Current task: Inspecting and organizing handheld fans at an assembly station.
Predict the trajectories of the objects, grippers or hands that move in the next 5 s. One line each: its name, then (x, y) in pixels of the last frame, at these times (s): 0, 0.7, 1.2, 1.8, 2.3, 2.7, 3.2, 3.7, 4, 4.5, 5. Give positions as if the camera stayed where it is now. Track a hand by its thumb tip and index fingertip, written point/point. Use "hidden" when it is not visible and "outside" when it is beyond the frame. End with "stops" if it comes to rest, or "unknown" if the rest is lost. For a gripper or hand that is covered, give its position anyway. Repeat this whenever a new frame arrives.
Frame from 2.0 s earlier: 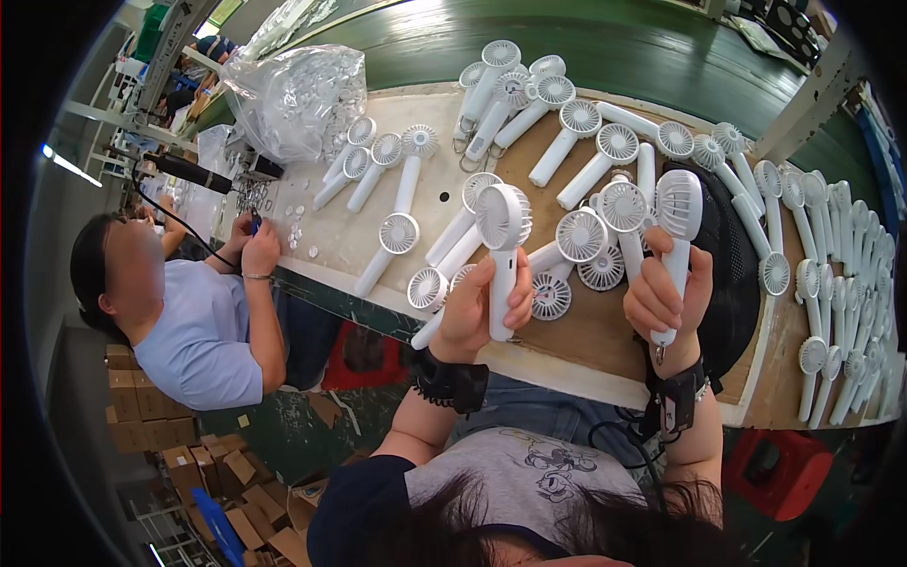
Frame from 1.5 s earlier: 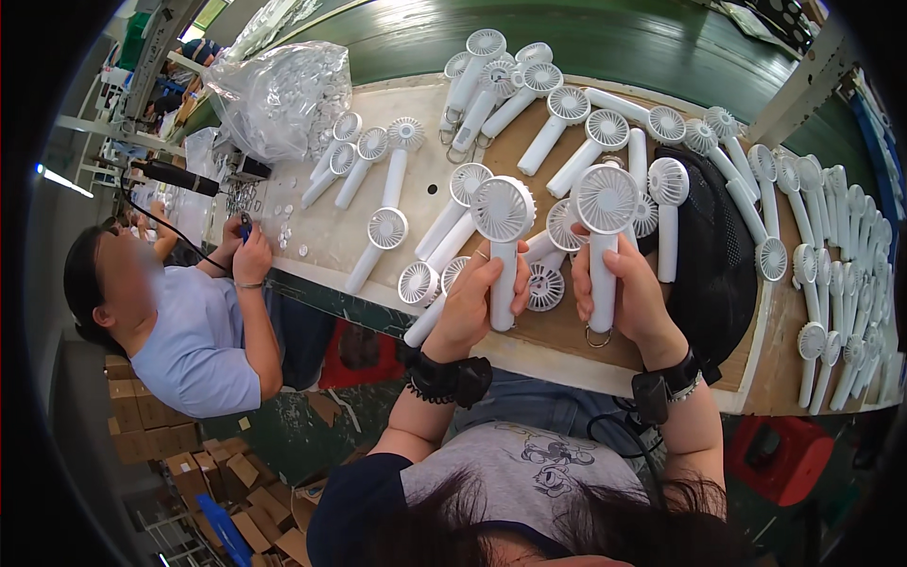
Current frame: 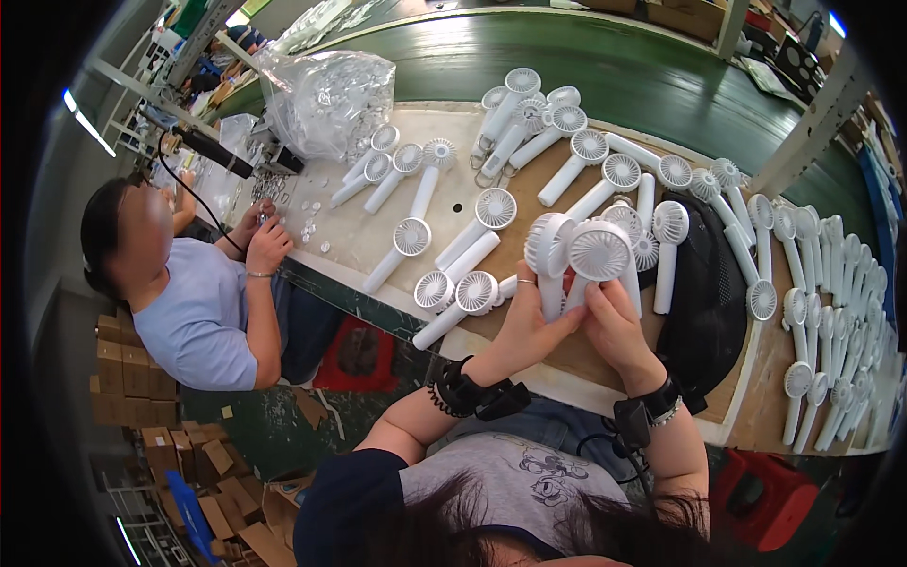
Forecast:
white handheld fan: (550, 264) (485, 84) (513, 100) (516, 106) (518, 96) (524, 67) (508, 50) (465, 57) (469, 49) hidden hidden
white handheld fan: (591, 266) (512, 82) (543, 112) (546, 122) (550, 119) (558, 87) (544, 60) (509, 55) (508, 48) hidden hidden
bunch of white handheld fans: (524, 120) (524, 120) (524, 120) (531, 119) (535, 109) (550, 77) (525, 57) (487, 55) (485, 45) (366, 86) (366, 86)
left hand: (584, 312)/(558, 261) (518, 100)/(506, 86) (541, 140)/(511, 98) (536, 154)/(493, 98) (535, 157)/(495, 93) (544, 114)/(510, 66) (533, 72)/(499, 37) (471, 103)/(442, 70) (480, 84)/(450, 56) (505, 56)/(485, 28) (478, 277)/(477, 217)
right hand: (591, 283)/(578, 252) (601, 287)/(576, 252) (598, 287)/(572, 269) (603, 286)/(576, 269) (600, 284)/(575, 269) (596, 299)/(575, 282) (610, 312)/(591, 289) (606, 313)/(588, 290) (604, 325)/(585, 298) (606, 306)/(585, 286) (599, 289)/(587, 268)

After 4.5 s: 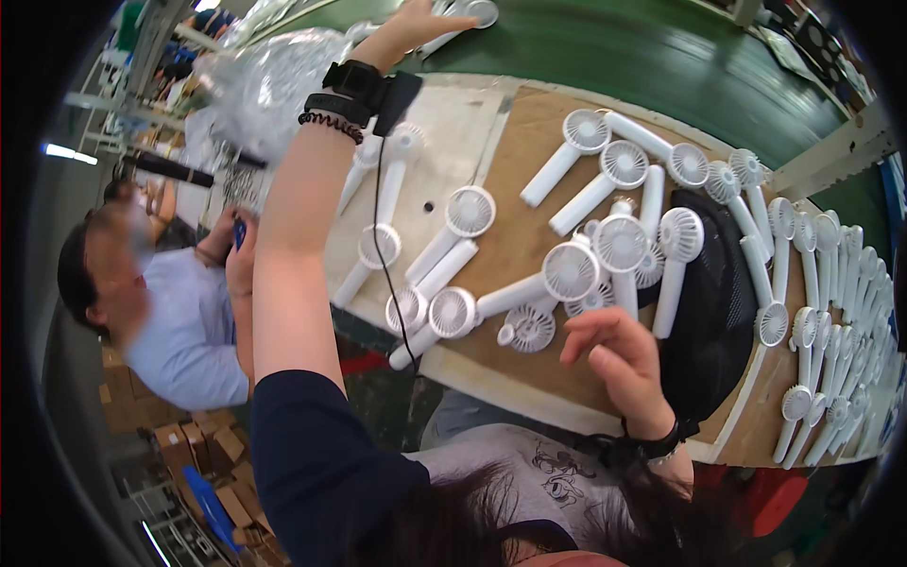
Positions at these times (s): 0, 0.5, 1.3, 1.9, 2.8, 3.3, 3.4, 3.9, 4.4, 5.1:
white handheld fan: (541, 283) (541, 283) (541, 283) (541, 283) (524, 242) (523, 220) stops
white handheld fan: (588, 293) (588, 293) (588, 293) (588, 293) (588, 293) (562, 292) (556, 292) (521, 290) (520, 320) (490, 322)
left hand: (475, 21)/outside (442, 324)/(434, 258) (467, 369)/(453, 336) (578, 487)/(581, 472) (509, 320)/(498, 270) (433, 355)/(415, 328) (430, 360)/(411, 335) (426, 339)/(417, 324) (473, 341)/(464, 295) (484, 353)/(505, 338)
right hand: (592, 354)/(570, 325) (587, 326)/(575, 297) (544, 386)/(517, 333) (594, 429)/(575, 387) (550, 275)/(511, 224) (571, 307)/(538, 291) (570, 306)/(539, 293) (519, 305)/(515, 265) (507, 333)/(507, 270) (614, 324)/(602, 280)

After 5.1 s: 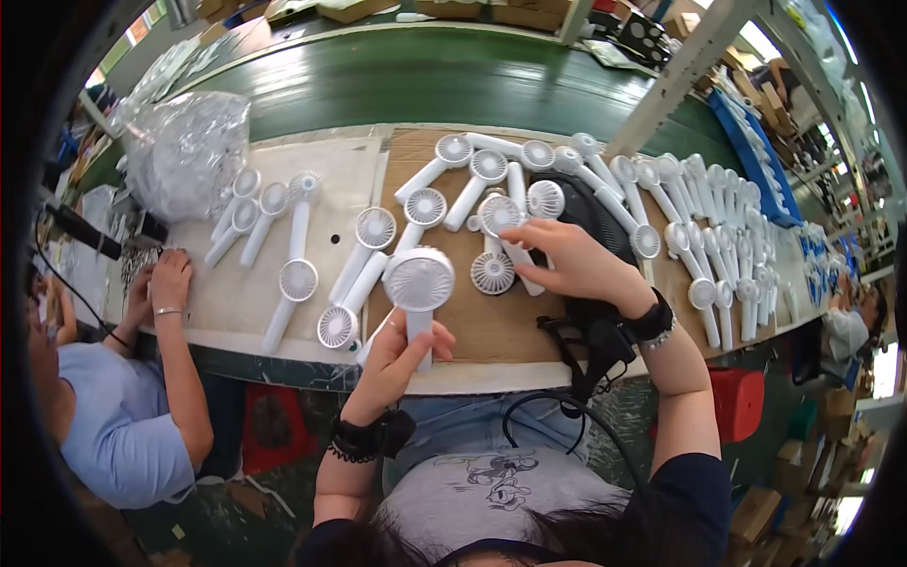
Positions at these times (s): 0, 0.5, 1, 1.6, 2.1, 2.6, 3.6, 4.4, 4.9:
white handheld fan: (419, 302) (415, 281) (437, 265) (444, 255) (439, 254) (441, 259) (407, 268) stops
white handheld fan: (492, 259) (480, 283) (490, 247) (502, 242) (500, 237) (503, 249) (482, 254) stops
left hand: (424, 330)/(436, 315) (419, 306)/(432, 289) (475, 311)/(455, 279) (443, 278)/(453, 270) (439, 278)/(444, 268) (441, 280)/(451, 268) (413, 281)/(424, 272) stops
right hand: (520, 270)/(498, 239) (507, 308)/(464, 270) (523, 208)/(476, 206) (505, 255)/(483, 233) (504, 248)/(481, 220) (501, 259)/(482, 239) (483, 265)/(469, 251) (476, 272)/(462, 255) (477, 274)/(464, 258)

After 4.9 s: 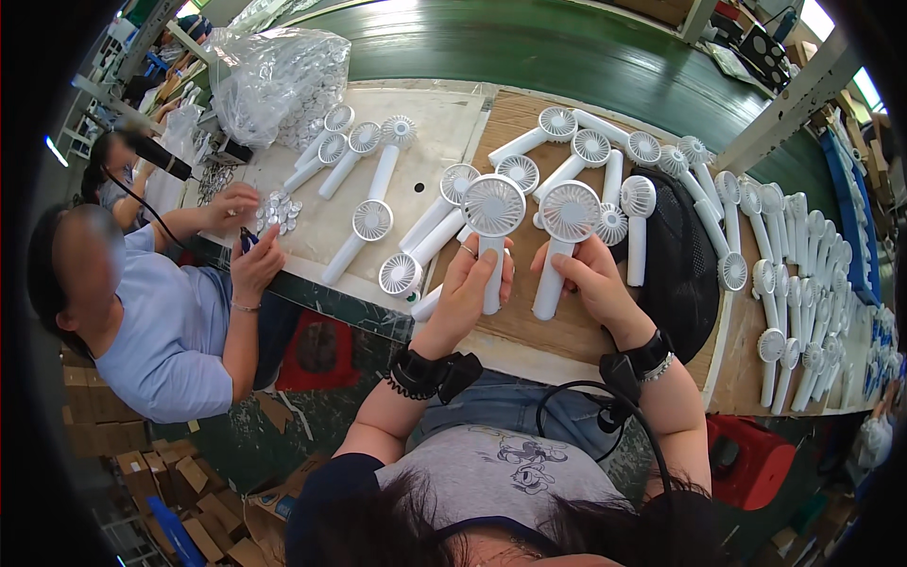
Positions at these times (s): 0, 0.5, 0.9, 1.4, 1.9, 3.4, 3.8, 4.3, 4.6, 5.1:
white handheld fan: (492, 235) (494, 236) (498, 233) (503, 237) (483, 235) (487, 238) (486, 237) (452, 235) (441, 232) (448, 240)
white handheld fan: (563, 241) (567, 244) (569, 242) (575, 251) (558, 248) (558, 251) (556, 252) (550, 260) (546, 259) (527, 261)
left hand: (492, 250)/(508, 243) (491, 246)/(509, 243) (493, 244)/(509, 244) (497, 248)/(513, 246) (477, 244)/(497, 242) (484, 247)/(503, 246) (480, 246)/(500, 246) (441, 235)/(472, 247) (427, 230)/(457, 243) (437, 237)/(469, 249)
right hand: (556, 257)/(547, 237) (564, 254)/(549, 242) (567, 256)/(548, 243) (573, 261)/(551, 234) (560, 261)/(544, 246) (558, 264)/(542, 244) (558, 264)/(541, 242) (549, 272)/(535, 245) (544, 273)/(532, 246) (536, 274)/(541, 226)

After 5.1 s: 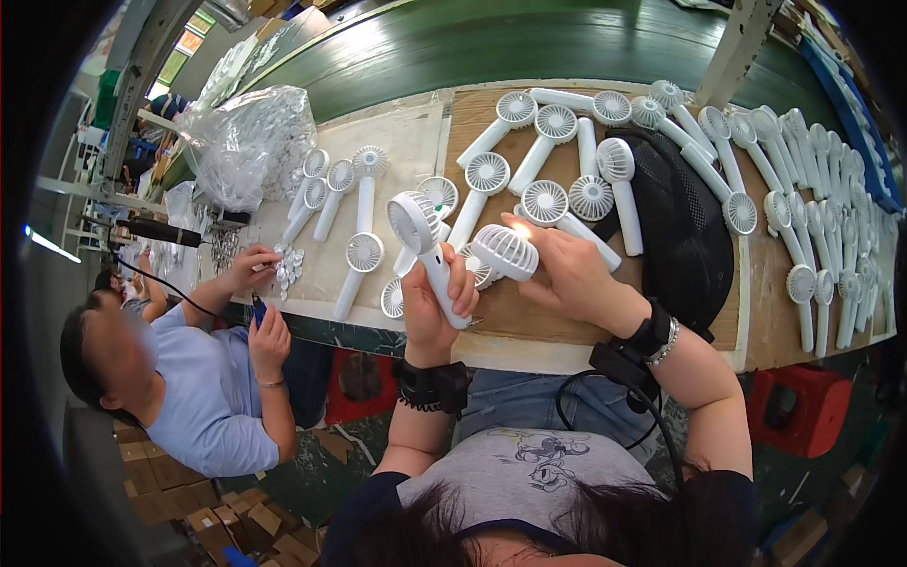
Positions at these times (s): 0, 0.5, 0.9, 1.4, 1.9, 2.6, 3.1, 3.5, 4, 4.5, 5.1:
white handheld fan: (428, 255) (443, 242) (428, 251) (415, 237) (423, 241) (430, 248) (424, 248) (434, 252) stops
white handheld fan: (510, 257) (517, 248) (494, 242) (499, 236) (495, 237) (496, 240) (495, 243) (496, 245) (492, 254) (503, 237) (504, 240)
left hand: (416, 255)/(450, 259) (423, 252)/(455, 253) (418, 241)/(443, 237) (426, 287)/(439, 251) (429, 304)/(435, 255) (421, 240)/(446, 236) (400, 254)/(437, 253) (409, 261)/(448, 263) (432, 260)/(463, 252) (431, 248)/(455, 235) (431, 249)/(454, 237)
right hand: (524, 267)/(514, 219) (517, 272)/(509, 223) (501, 276)/(499, 233) (507, 269)/(508, 238) (505, 273)/(506, 242) (505, 272)/(502, 240) (506, 272)/(501, 242) (507, 275)/(501, 245) (496, 281)/(488, 242) (500, 268)/(492, 222) (501, 271)/(491, 228)

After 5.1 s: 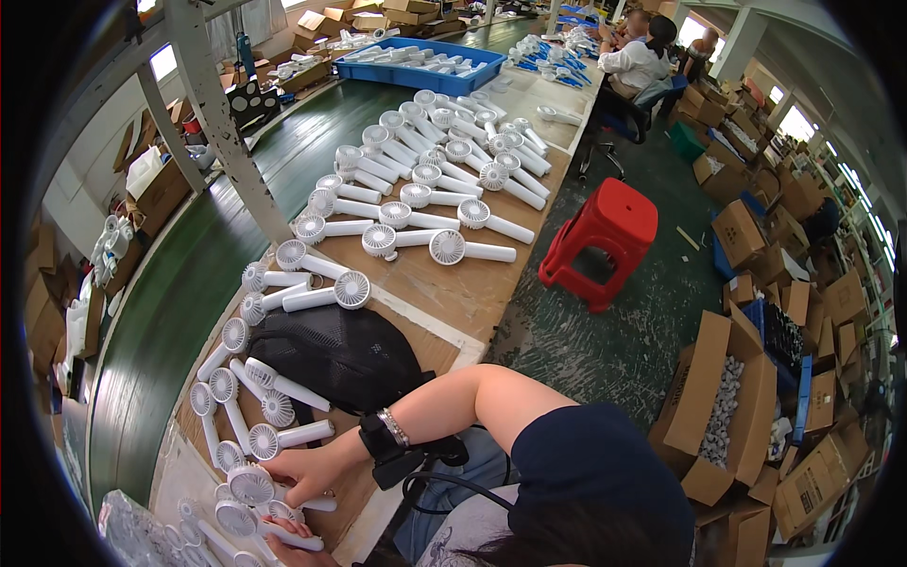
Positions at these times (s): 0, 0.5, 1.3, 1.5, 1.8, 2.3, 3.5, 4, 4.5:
white handheld fan: (266, 527) (267, 524) (270, 518) (269, 520) (274, 510) (260, 546) (244, 556) (207, 551) (167, 479)
white handheld fan: (272, 490) (274, 487) (279, 474) (283, 479) (284, 479) (258, 514) (238, 525) (204, 517) (172, 455)
left hand: (264, 531)/(266, 510) (265, 527)/(268, 507) (277, 525)/(280, 509) (281, 522)/(279, 509) (313, 503)/(286, 500) (290, 529)/(273, 530) (263, 543)/(253, 537) (231, 537)/(218, 535) (181, 467)/(179, 468)
right hand: (291, 507)/(261, 492) (292, 505)/(263, 489) (293, 487)/(271, 478) (296, 490)/(275, 482) (294, 493)/(275, 484) (262, 464)/(273, 448) outside/(441, 531) (477, 524)/(477, 453) (469, 516)/(475, 437)

